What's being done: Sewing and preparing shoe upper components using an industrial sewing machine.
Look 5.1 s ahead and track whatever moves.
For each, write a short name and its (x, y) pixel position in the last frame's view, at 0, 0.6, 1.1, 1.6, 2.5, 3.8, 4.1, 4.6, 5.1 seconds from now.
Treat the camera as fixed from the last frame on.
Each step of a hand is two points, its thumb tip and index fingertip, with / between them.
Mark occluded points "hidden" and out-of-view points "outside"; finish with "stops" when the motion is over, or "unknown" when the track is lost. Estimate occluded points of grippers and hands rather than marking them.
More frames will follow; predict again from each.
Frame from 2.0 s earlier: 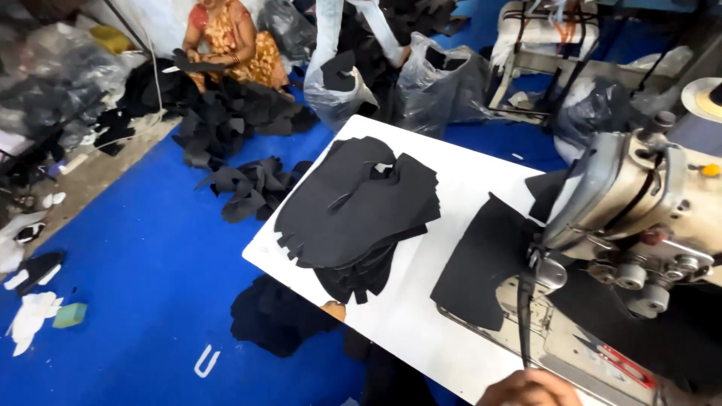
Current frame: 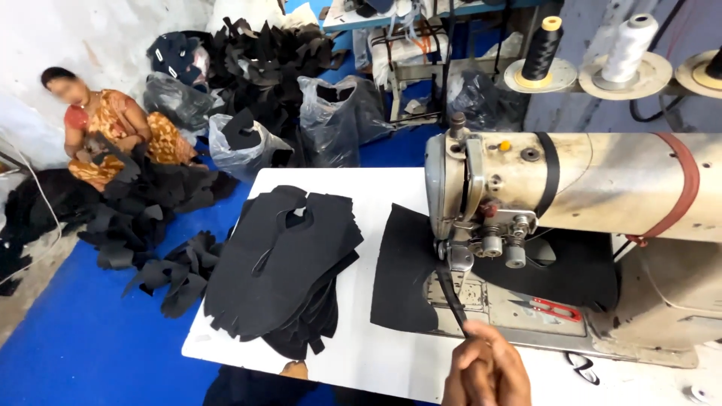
right hand: (496, 348)/(470, 331) (477, 336)/(463, 322) (464, 341)/(454, 316) (475, 327)/(452, 313) (517, 337)/(484, 318) (478, 337)/(467, 321) (509, 335)/(473, 325) (475, 330)/(459, 321) (480, 327)/(443, 327)

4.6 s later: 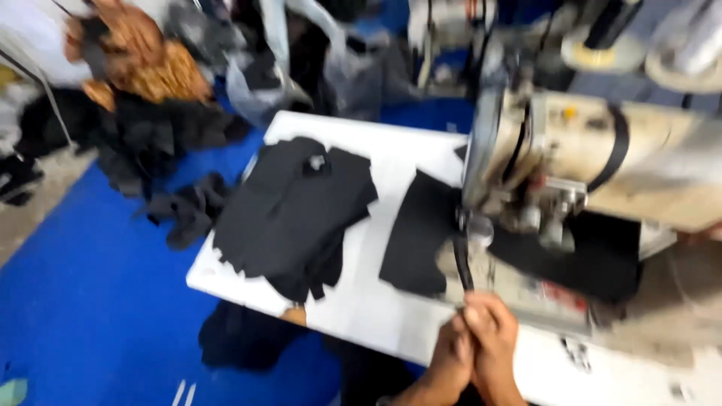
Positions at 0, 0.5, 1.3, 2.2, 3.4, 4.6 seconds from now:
left hand: (484, 339)/(481, 323) (476, 337)/(474, 322) (476, 333)/(476, 320) (483, 333)/(473, 321) (487, 332)/(476, 333) (498, 352)/(500, 341)
right hand: (493, 305)/(477, 295) (500, 303)/(461, 299) (501, 309)/(463, 298) (553, 323)/(478, 277) (557, 314)/(478, 273) (551, 312)/(477, 276)

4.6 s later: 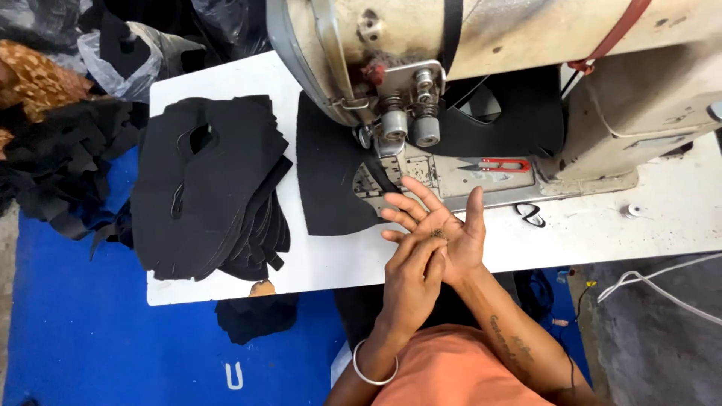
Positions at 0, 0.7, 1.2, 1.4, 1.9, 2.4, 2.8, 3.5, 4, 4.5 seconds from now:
pinch of brown tobacco flakes: (440, 235) (440, 241) (440, 241) (443, 238) (451, 230) (458, 223) (453, 229) (450, 243) (447, 236) hidden
left hand: (441, 252)/(441, 240) (429, 247)/(428, 237) (427, 244)/(429, 236) (410, 280)/(413, 274) (471, 284)/(455, 225) (501, 286)/(468, 222) (428, 239)/(430, 219) (447, 238)/(445, 230) (439, 234)/(435, 232) (447, 239)/(438, 236)
right hand: (485, 189)/(402, 180) (483, 187)/(401, 184) (476, 186)/(408, 185) (473, 185)/(433, 192) (502, 196)/(421, 189) (507, 175)/(429, 166) (505, 180)/(427, 166) (486, 189)/(408, 184) (478, 184)/(405, 190) (472, 190)/(401, 195)

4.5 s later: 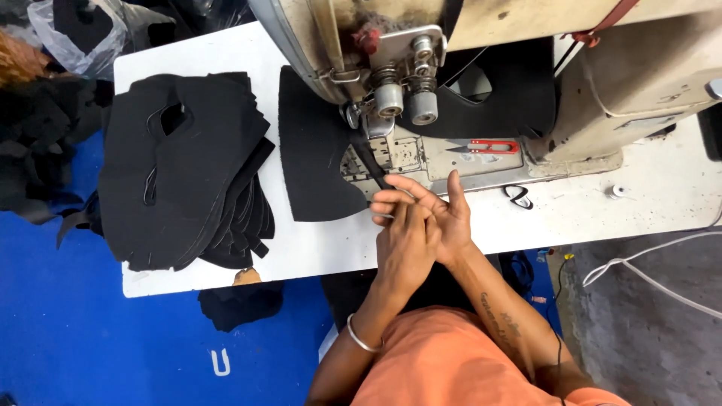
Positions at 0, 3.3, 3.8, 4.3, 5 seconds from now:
right hand: (460, 171)/(387, 176) (447, 192)/(432, 169) (444, 194)/(435, 158) (472, 174)/(433, 170) (438, 225)/(411, 205)

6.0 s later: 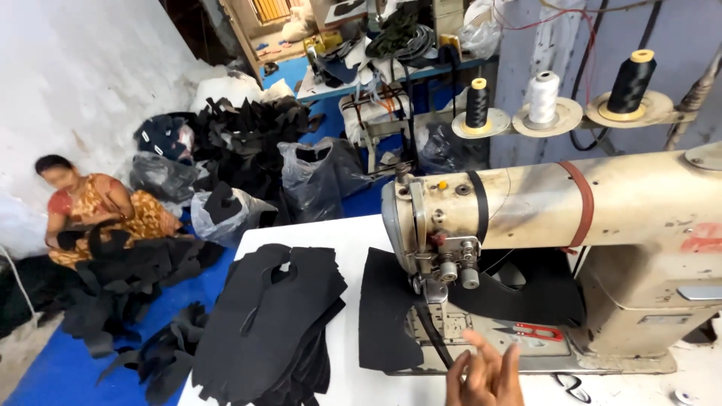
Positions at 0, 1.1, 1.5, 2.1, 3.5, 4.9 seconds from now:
right hand: (515, 349)/(464, 340) (546, 347)/(462, 313) (498, 348)/(456, 340) (511, 374)/(467, 313) (496, 368)/(465, 330) (548, 344)/(469, 312)

